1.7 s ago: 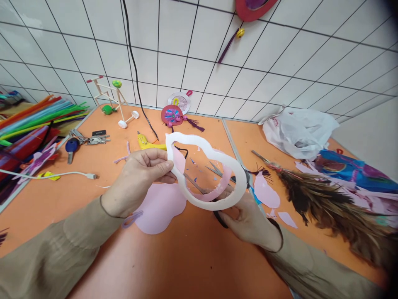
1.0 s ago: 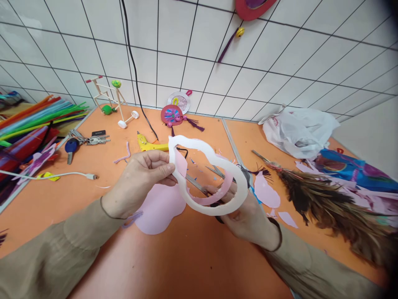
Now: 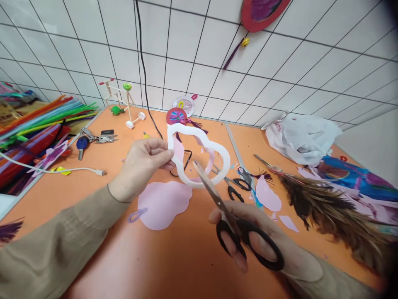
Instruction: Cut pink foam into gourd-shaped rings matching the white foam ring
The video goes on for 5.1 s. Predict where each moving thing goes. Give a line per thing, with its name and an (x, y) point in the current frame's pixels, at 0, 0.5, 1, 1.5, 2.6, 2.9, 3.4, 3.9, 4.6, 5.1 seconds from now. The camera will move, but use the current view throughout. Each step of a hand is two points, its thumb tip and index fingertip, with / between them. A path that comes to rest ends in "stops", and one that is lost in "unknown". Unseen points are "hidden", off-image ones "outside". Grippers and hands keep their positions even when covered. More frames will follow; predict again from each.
white gourd-shaped foam ring layered with pink foam: (197, 157) (205, 161) (206, 162) (205, 162) (208, 164) (208, 165) (207, 165) (210, 168) stops
large black-handled scissors: (231, 220) (220, 221) (217, 215) (213, 213) (211, 209) (213, 209) (213, 208) (216, 215) (221, 217) (224, 217)
left hand: (180, 151)/(177, 153) (184, 156)/(183, 158) (188, 161)/(188, 161) (187, 161)/(188, 162) (190, 160)/(190, 162) (190, 161)/(192, 164) stops
right hand: (252, 239)/(211, 222) (218, 238)/(202, 218) (214, 227)/(196, 214) (214, 222)/(206, 222) (219, 217)/(199, 196) (222, 216)/(201, 195) (226, 214)/(206, 196) (216, 227)/(204, 219) (217, 234)/(204, 218) (216, 231)/(202, 218)

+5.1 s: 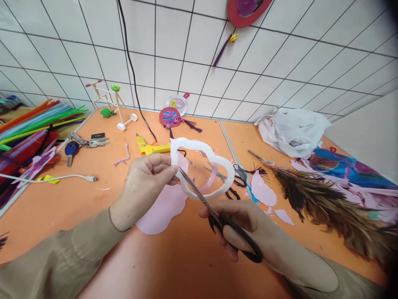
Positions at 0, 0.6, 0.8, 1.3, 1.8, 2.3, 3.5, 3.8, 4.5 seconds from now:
white gourd-shaped foam ring layered with pink foam: (201, 169) (199, 166) (199, 166) (196, 162) (197, 163) (200, 164) stops
large black-handled scissors: (218, 218) (209, 219) (213, 220) (206, 223) (203, 220) (207, 221) (205, 221) (206, 223) (207, 225)
right hand: (210, 234)/(198, 220) (202, 233)/(184, 218) (205, 234)/(187, 219) (196, 238)/(178, 224) (191, 235)/(176, 222) (199, 235)/(180, 220) (196, 232)/(183, 223) (194, 236)/(185, 226) (196, 242)/(186, 228)

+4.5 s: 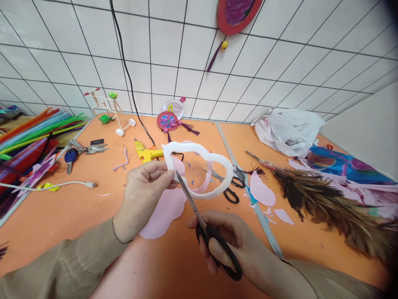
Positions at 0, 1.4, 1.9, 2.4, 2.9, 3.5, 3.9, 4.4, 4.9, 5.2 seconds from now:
white gourd-shaped foam ring layered with pink foam: (198, 169) (201, 173) (202, 173) (203, 175) (204, 175) (202, 173) (202, 172) (202, 173) (205, 176) (206, 176)
left hand: (180, 169)/(180, 170) (180, 172)/(184, 175) (179, 173)/(185, 176) (181, 173)/(186, 177) (182, 174)/(186, 177) (182, 173)/(182, 176) (181, 172)/(182, 175) (180, 172)/(182, 176) (182, 175)/(186, 179) (183, 177)/(187, 179)
right hand: (192, 244)/(185, 231) (194, 241)/(181, 221) (191, 240)/(182, 225) (186, 244)/(183, 228) (185, 242)/(183, 228) (188, 246)/(184, 229) (199, 246)/(189, 232) (215, 241)/(194, 236) (219, 244)/(191, 233) (211, 244)/(188, 230)

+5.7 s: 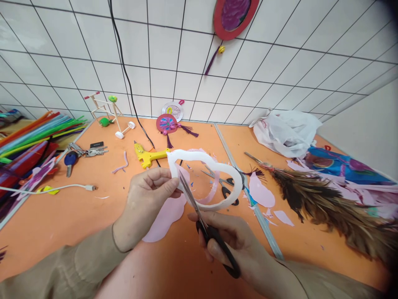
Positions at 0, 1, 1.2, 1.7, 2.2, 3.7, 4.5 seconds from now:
white gourd-shaped foam ring layered with pink foam: (205, 179) (205, 179) (206, 180) (208, 181) (208, 182) outside outside
large black-handled scissors: (205, 228) (201, 226) (204, 230) (205, 231) (203, 228) (203, 210) (203, 194)
left hand: (182, 178)/(186, 182) (183, 179)/(187, 182) (183, 180)/(186, 183) (186, 181)/(188, 185) (186, 182)/(187, 186) (187, 265)/(189, 259) (185, 264)/(182, 261)
right hand: (202, 236)/(180, 224) (191, 239)/(180, 224) (192, 243)/(182, 228) (197, 246)/(184, 228) (192, 241)/(183, 226) (204, 214)/(196, 213) (200, 201)/(194, 187)

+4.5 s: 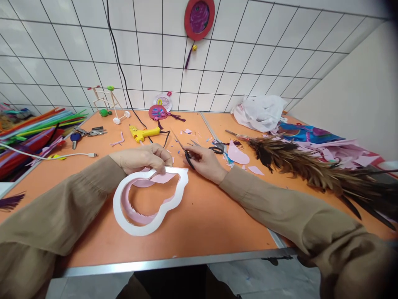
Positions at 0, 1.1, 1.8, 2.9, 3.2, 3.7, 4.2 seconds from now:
white gourd-shaped foam ring layered with pink foam: (149, 199) (157, 183) (157, 178) (171, 175) (171, 172) (173, 172) (177, 167)
large black-handled scissors: (187, 154) (187, 153) (193, 167) (188, 166) stops
left hand: (164, 175)/(162, 175) (169, 167)/(169, 165) (169, 157)/(165, 158) (180, 160)/(178, 167) (190, 156)/(180, 168) (188, 159)/(179, 167) (190, 161)/(175, 168)
right hand: (184, 159)/(180, 150) (184, 159)/(179, 151) (194, 169)/(196, 172) (194, 151)/(192, 157) (194, 151)/(197, 159) (193, 152)/(192, 156) (198, 148)/(196, 151)

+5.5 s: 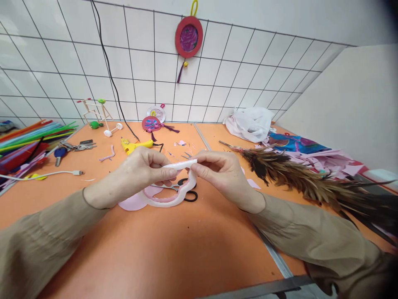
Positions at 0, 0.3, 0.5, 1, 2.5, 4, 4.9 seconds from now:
white gourd-shaped foam ring layered with pink foam: (170, 184) (170, 186) (166, 193) (165, 211) (161, 214) (151, 205) (157, 195)
left hand: (184, 173)/(176, 180) (187, 170)/(178, 186) (183, 167)/(165, 186) (178, 172)/(165, 189) (176, 175)/(169, 185) (168, 169)/(160, 176) (173, 165)/(162, 177)
right hand: (189, 166)/(190, 171) (189, 166)/(191, 173) (186, 163)/(192, 174) (181, 166)/(191, 178) (178, 172)/(184, 182) (180, 176)/(180, 183) (178, 176)/(176, 170)

